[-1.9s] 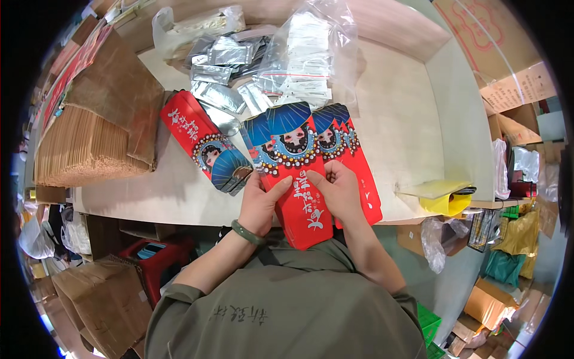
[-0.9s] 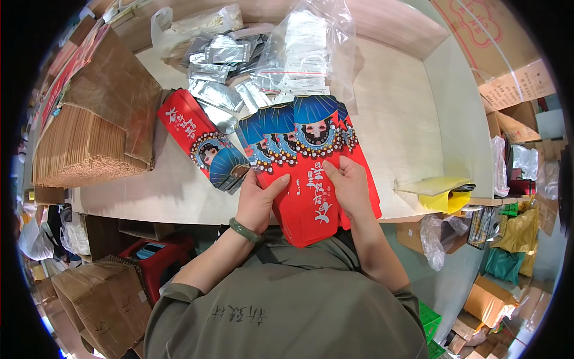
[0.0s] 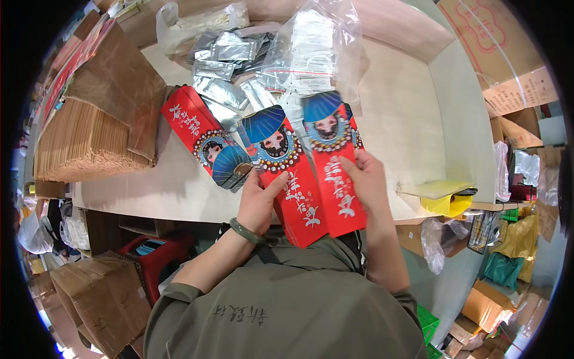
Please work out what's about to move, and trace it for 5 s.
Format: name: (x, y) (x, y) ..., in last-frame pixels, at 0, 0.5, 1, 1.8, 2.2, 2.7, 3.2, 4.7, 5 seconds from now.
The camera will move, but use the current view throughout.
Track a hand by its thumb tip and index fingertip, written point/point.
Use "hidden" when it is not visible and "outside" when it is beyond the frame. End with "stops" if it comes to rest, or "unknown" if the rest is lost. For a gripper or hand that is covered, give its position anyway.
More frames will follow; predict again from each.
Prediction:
stack of red printed pouches: (287, 176) (292, 172) (290, 180) (289, 171) (305, 172) (306, 188) stops
red printed pouch: (335, 165) (349, 166) (349, 166) hidden hidden hidden hidden hidden hidden
left hand: (285, 175)/(278, 161) (287, 172)/(284, 153) (290, 176)/(297, 167) (298, 159)/(313, 146) (311, 148)/(323, 142) (304, 155)/(308, 152) (293, 140)/(301, 140) (295, 164)/(298, 153) (299, 149)/(307, 145)
right hand: (340, 161)/(343, 156) (298, 178)/(295, 164) (301, 180)/(307, 175) (331, 135)/(330, 137) (332, 113)/(330, 122) (323, 123)/(322, 125) (324, 126)/(319, 121) (299, 140)/(306, 141) (299, 131)/(307, 136)

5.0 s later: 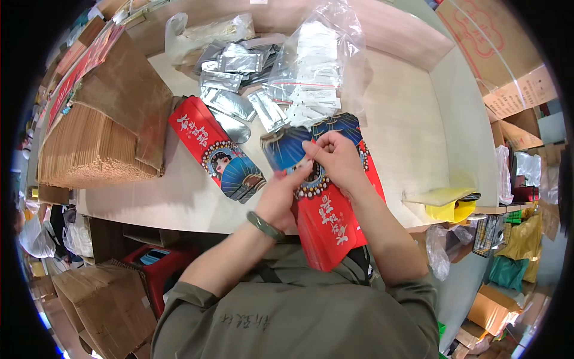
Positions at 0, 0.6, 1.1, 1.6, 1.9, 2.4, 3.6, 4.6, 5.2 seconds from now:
stack of red printed pouches: (311, 196) (306, 201) (303, 192) (298, 192) (302, 191) (302, 192) (307, 190) (305, 192) (302, 192)
red printed pouch: hidden (313, 201) (309, 194) (347, 185) (358, 181) hidden hidden hidden hidden
red printed pouch: hidden hidden hidden hidden (308, 192) (352, 179) hidden hidden hidden
red printed pouch: hidden hidden hidden hidden hidden hidden hidden (312, 190) (356, 175)
left hand: (307, 160)/(315, 156) (298, 181)/(302, 174) (303, 179)/(303, 168) (293, 173)/(294, 166) (299, 174)/(300, 166) (294, 174)/(294, 166) (299, 172)/(300, 167) stops
right hand: (307, 143)/(314, 147) (325, 174)/(325, 172) (317, 158)/(323, 164) (356, 144)/(360, 146) (316, 164)/(320, 169) (350, 145)/(355, 145) (326, 167)/(328, 170) (330, 173)/(335, 174) (321, 182)/(327, 184)

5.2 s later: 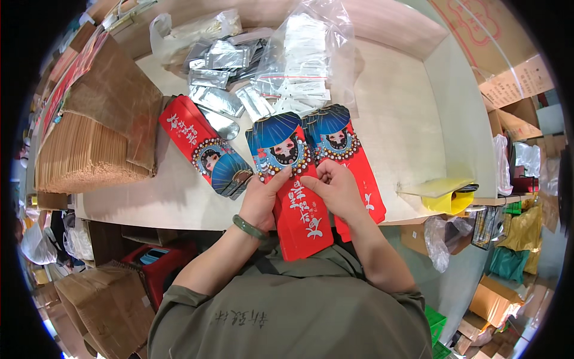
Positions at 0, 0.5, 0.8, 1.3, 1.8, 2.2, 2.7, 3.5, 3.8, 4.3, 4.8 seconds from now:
red printed pouch: (296, 186) (342, 174) (347, 169) hidden hidden hidden hidden hidden hidden hidden hidden
red printed pouch: hidden hidden (299, 186) (317, 173) (346, 167) (346, 167) hidden hidden hidden hidden hidden
red printed pouch: hidden hidden hidden hidden (298, 185) (311, 180) (339, 176) hidden hidden hidden hidden
red printed pouch: hidden hidden hidden hidden hidden hidden hidden (294, 183) (300, 182) (344, 170) (347, 168)
left hand: (287, 170)/(288, 160) (281, 172)/(279, 163) (286, 171)/(285, 162) (281, 168)/(281, 161) (285, 170)/(284, 162) (288, 171)/(285, 163) (284, 170)/(280, 161) (283, 171)/(279, 165) (285, 172)/(284, 164) (279, 170)/(278, 166) (280, 169)/(285, 165)
right hand: (312, 176)/(318, 177) (353, 147)/(357, 147) (314, 172)/(318, 177) (335, 160)/(335, 164) (324, 170)/(329, 174) (319, 171)/(322, 181) (348, 158)/(355, 160) (344, 155)/(353, 154) (316, 170)/(318, 173) (346, 156)/(353, 155) (321, 169)/(320, 173)

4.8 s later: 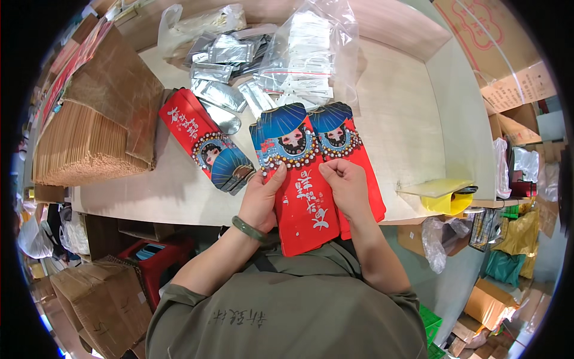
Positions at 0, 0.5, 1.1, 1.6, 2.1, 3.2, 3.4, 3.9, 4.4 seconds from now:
red printed pouch: hidden hidden (309, 175) (330, 166) hidden hidden hidden hidden hidden
red printed pouch: hidden hidden hidden (295, 181) (328, 166) hidden hidden hidden hidden
red printed pouch: hidden hidden hidden hidden hidden (293, 178) (309, 169) (345, 169) hidden
left hand: (281, 165)/(286, 161) (285, 168)/(283, 164) (289, 169)/(264, 144) (287, 171)/(290, 168) (283, 170)/(291, 167) (273, 153)/(298, 151) (272, 150)/(299, 150) (276, 156)/(300, 155) (279, 173)/(291, 163)
right hand: (322, 166)/(321, 170) (328, 163)/(328, 170) (322, 169)/(324, 169) (341, 156)/(340, 164) (336, 159)/(336, 159) (308, 169)/(314, 175) (324, 159)/(331, 166) (301, 182)/(309, 184) (315, 171)/(320, 176)

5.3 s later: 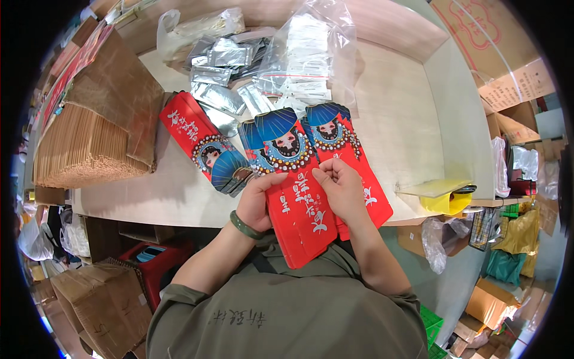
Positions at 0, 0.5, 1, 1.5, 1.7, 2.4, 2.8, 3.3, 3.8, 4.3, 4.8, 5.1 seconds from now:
red printed pouch: hidden (310, 180) (339, 170) (340, 171) (340, 171) hidden hidden hidden hidden hidden hidden hidden
red printed pouch: hidden hidden hidden hidden hidden (303, 183) (333, 173) (346, 169) (346, 169) hidden hidden hidden
right hand: (314, 172)/(317, 175) (315, 170)/(316, 174) (351, 155)/(349, 160) (330, 159)/(338, 157) (309, 173)/(310, 172) (333, 159)/(342, 153) (334, 157)/(346, 158) (310, 179)/(312, 183) (321, 166)/(321, 171) (320, 166)/(323, 168) (345, 154)/(352, 151) (317, 168)/(317, 171)

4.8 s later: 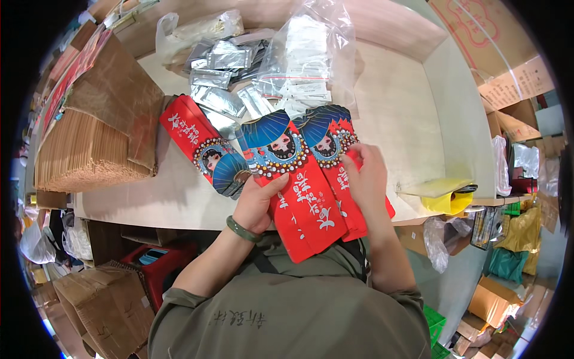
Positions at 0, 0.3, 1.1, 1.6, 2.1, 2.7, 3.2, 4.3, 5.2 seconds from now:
red printed pouch: hidden hidden hidden (301, 184) (336, 165) hidden hidden hidden hidden
red printed pouch: hidden hidden hidden hidden (301, 184) (342, 172) (349, 169) hidden hidden
red printed pouch: hidden hidden hidden hidden hidden hidden hidden (299, 179) (327, 167)
right hand: (346, 155)/(353, 152) (317, 170)/(318, 173) (318, 171)/(318, 175) (331, 163)/(337, 162) (343, 157)/(341, 160) (347, 154)/(352, 158) (312, 179)/(317, 185) (314, 178)/(320, 182) (338, 164)/(338, 166)

